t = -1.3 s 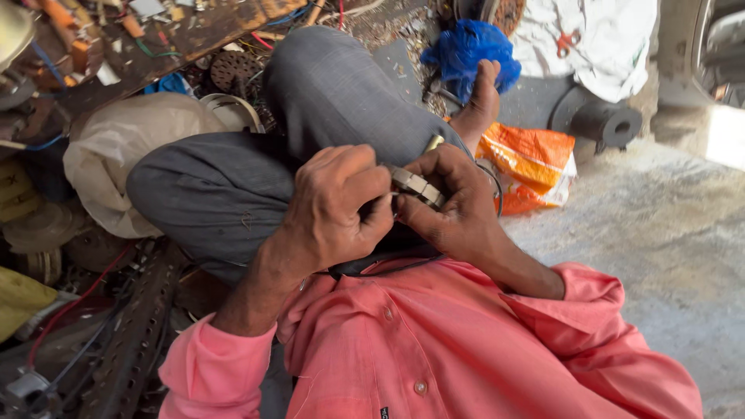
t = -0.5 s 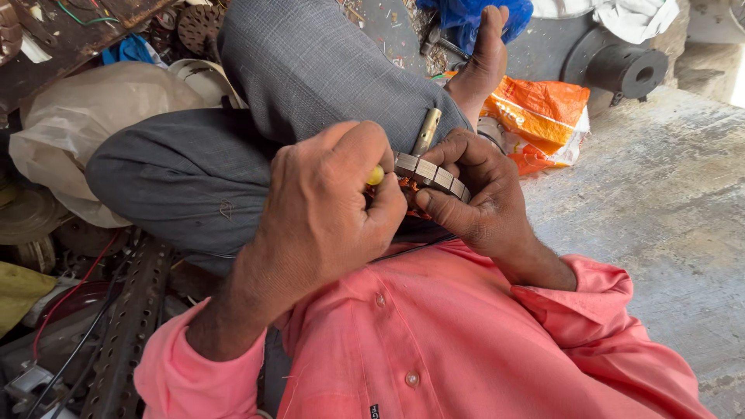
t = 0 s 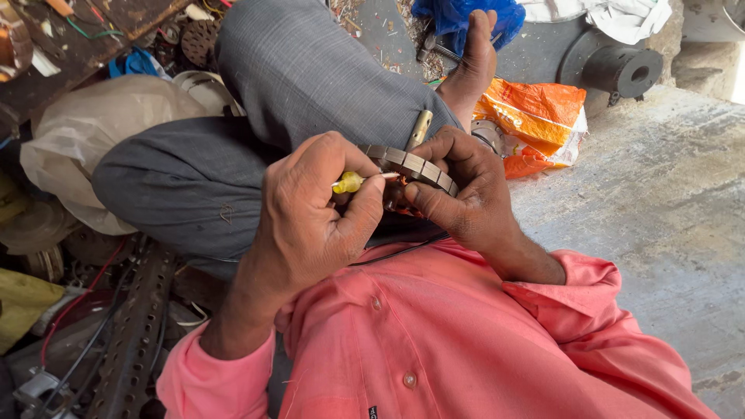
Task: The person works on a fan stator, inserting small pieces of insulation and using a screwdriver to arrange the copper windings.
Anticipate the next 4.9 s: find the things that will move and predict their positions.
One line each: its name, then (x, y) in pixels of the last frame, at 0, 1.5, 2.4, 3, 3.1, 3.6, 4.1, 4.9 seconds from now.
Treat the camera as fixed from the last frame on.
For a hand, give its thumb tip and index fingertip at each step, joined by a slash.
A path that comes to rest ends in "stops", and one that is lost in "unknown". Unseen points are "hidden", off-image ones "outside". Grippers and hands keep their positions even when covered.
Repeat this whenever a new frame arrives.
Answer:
fan stator with copper windings and shaft: (404, 172) (381, 187) (388, 217) stops
small yellow screwdriver: (353, 182) hidden (404, 246) stops
small white insulation piece: hidden hidden (418, 161) (399, 161) (398, 153) (394, 169) (392, 183) (381, 197)
left hand: (375, 177)/(358, 177) (386, 267)/(393, 255) (408, 167)/(396, 163) (389, 170)/(388, 144) (393, 167)/(387, 153) (379, 181)/(347, 140) (378, 194)/(337, 186) (374, 197)/(333, 163)
right hand: (409, 194)/(414, 168) (415, 201)/(415, 172) (430, 162)/(434, 140) (407, 170)/(406, 152) (412, 168)/(413, 151) (417, 184)/(411, 168) (402, 185)/(402, 159) (390, 198)/(393, 193)

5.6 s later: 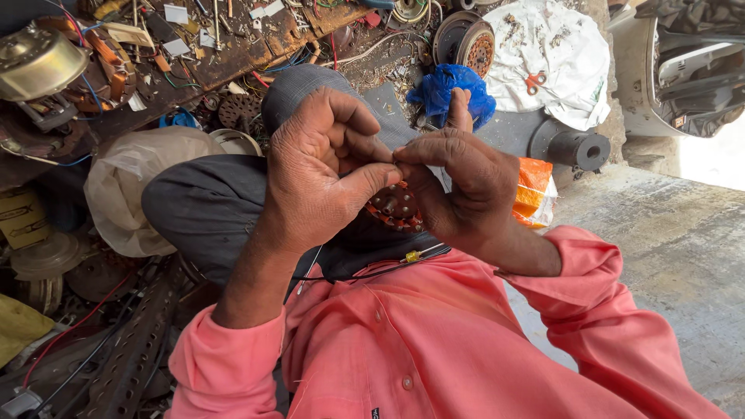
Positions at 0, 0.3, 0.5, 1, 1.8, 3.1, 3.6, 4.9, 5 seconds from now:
fan stator with copper windings and shaft: (396, 201) (396, 201) (399, 184) (411, 179) (406, 180) (398, 182) (398, 180) (415, 174) (413, 176)
small white insulation piece: (397, 162) (384, 144) (388, 141) (398, 135) (402, 136) (404, 137) (403, 143) (415, 144) (413, 145)
left hand: (396, 167)/(366, 125) (388, 150)/(377, 133) (352, 147)/(357, 137) (389, 145)/(394, 128) (392, 149)/(400, 130) (394, 154)/(401, 133) (401, 165)/(402, 143) (410, 151)/(410, 116) (410, 151)/(408, 120)
right hand: (411, 162)/(407, 161) (420, 170)/(398, 147) (418, 167)/(430, 123) (420, 174)/(415, 152) (409, 171)/(413, 148) (405, 168)/(413, 145) (404, 165)/(411, 146) (413, 169)/(422, 145) (411, 171)/(420, 147)

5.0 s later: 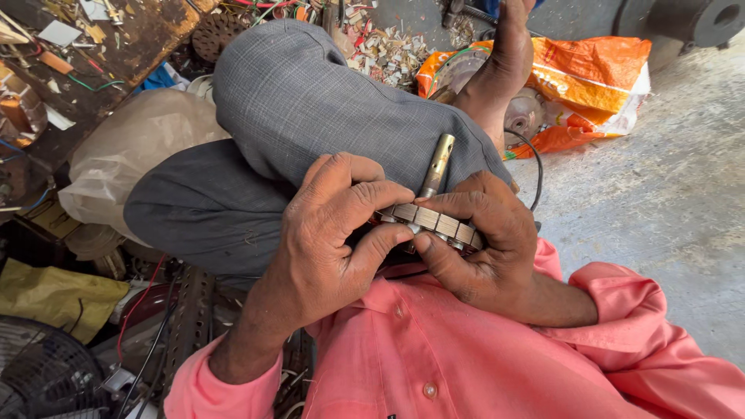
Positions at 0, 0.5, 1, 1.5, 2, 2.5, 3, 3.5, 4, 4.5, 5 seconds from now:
fan stator with copper windings and shaft: (424, 221) (397, 255) (381, 250) (392, 239) (392, 237) (375, 221) (385, 207) (382, 205) (390, 207) (406, 213) (402, 218)
small white insulation piece: (413, 228) (383, 263) (363, 259) hidden hidden hidden hidden hidden hidden hidden hidden
left hand: (410, 230)/(402, 193) (378, 281)/(364, 251) (367, 273)/(351, 251) (355, 255)/(359, 245) (347, 256)/(351, 241) (351, 244)/(349, 241) (358, 206)/(354, 202) (358, 203)/(355, 200) (360, 205)/(355, 202) (401, 239)/(404, 228) (402, 240)/(396, 228)
right hand: (417, 238)/(427, 203) (397, 290)/(401, 245) (378, 288)/(386, 223) (387, 266)/(384, 221) (392, 260)/(386, 210) (369, 247)/(365, 202) (387, 242)/(383, 179) (382, 230)/(388, 191) (397, 239)/(394, 181) (403, 252)/(399, 191) (401, 255)/(398, 203)

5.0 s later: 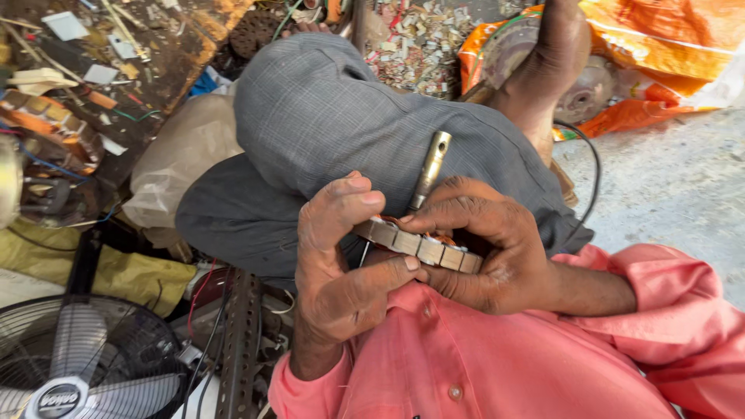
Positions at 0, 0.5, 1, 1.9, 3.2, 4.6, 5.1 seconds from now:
fan stator with copper windings and shaft: (417, 244) (410, 237) (414, 238) (423, 233) (431, 254) (425, 233) (420, 236)
blue-handled screwdriver: (364, 251) (364, 251) (368, 248) (265, 262) outside (355, 373) (371, 375)
left hand: (416, 268)/(408, 261) (374, 259)/(365, 243) (373, 252)/(368, 234) (280, 283)/(283, 258) (374, 358)/(345, 366) (400, 294)/(372, 323) (404, 291)/(383, 316)
right hand: (419, 278)/(413, 227) (420, 271)/(412, 221) (426, 274)/(418, 219) (446, 269)/(440, 215) (472, 279)/(443, 215) (439, 257)/(434, 209) (434, 263)/(427, 213)

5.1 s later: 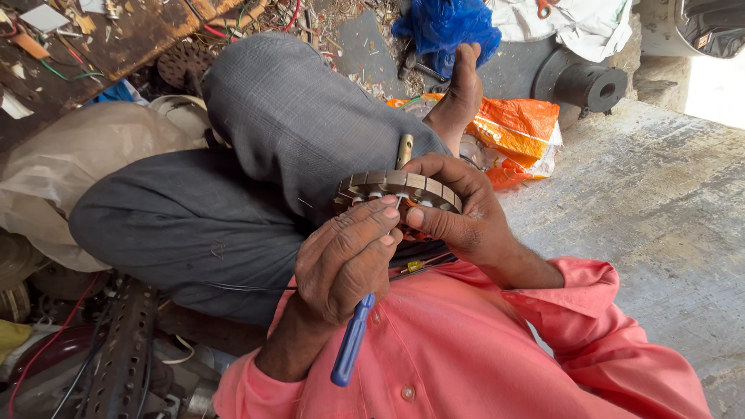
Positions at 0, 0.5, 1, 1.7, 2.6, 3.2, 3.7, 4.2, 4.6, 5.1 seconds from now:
fan stator with copper windings and shaft: (398, 198) (400, 193) (397, 194) (400, 194) (398, 194) (397, 190) (404, 209) (413, 205) (438, 188) (427, 182)
blue-handled screwdriver: (364, 305) (343, 301) (345, 302) (343, 303) (341, 295) (370, 293) (387, 306) (279, 209) (408, 109) (395, 187)
small white insulation piece: (402, 197) (404, 196) (407, 200) (409, 200) (410, 199) (408, 197) (410, 176) (455, 159) hidden hidden
left hand: (395, 227)/(386, 235) (390, 226)/(369, 239) (397, 234)/(373, 243) (394, 233)/(374, 244) (395, 232)/(372, 241) (401, 225)/(390, 232) (403, 242)/(400, 236) (372, 209)/(348, 202) (438, 162)/(428, 129) (420, 190)/(417, 169)
right hand: (412, 218)/(403, 180) (417, 206)/(412, 183) (410, 215)/(412, 187) (415, 213)/(413, 189) (415, 211)/(415, 189) (417, 205)/(414, 183) (451, 170)/(420, 178) (455, 139)/(458, 126) (430, 209)/(416, 185) (407, 211)/(407, 188)

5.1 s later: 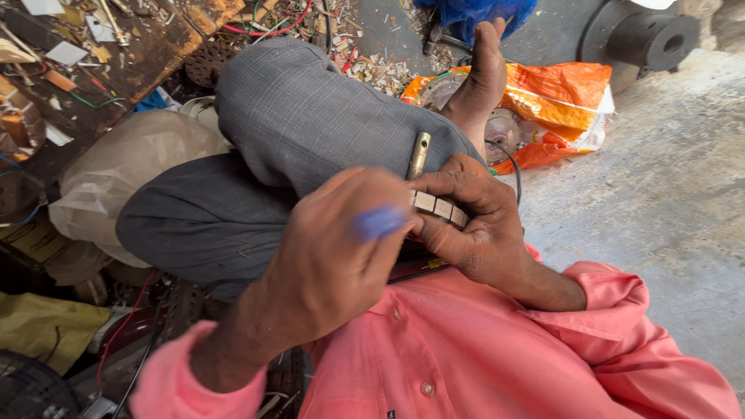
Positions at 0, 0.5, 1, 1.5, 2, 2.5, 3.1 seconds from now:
fan stator with copper windings and shaft: (421, 207) (396, 211) (397, 213) (397, 209) (397, 208) (383, 234) (385, 242)
blue-handled screwdriver: (382, 222) (258, 224) (294, 186) (261, 235) (353, 167) (257, 219) (426, 302)
left hand: (411, 220)/(402, 204) (342, 219)/(314, 220) (355, 198)/(336, 196) (351, 223)/(318, 214) (385, 198)/(375, 186) (340, 216)/(309, 209) (381, 303)/(388, 277)
right hand: (412, 227)/(412, 201) (400, 225)/(395, 193) (399, 226)/(396, 193) (403, 222)/(400, 190) (403, 222)/(400, 190) (408, 219)/(401, 188) (688, 146)/(482, 98)

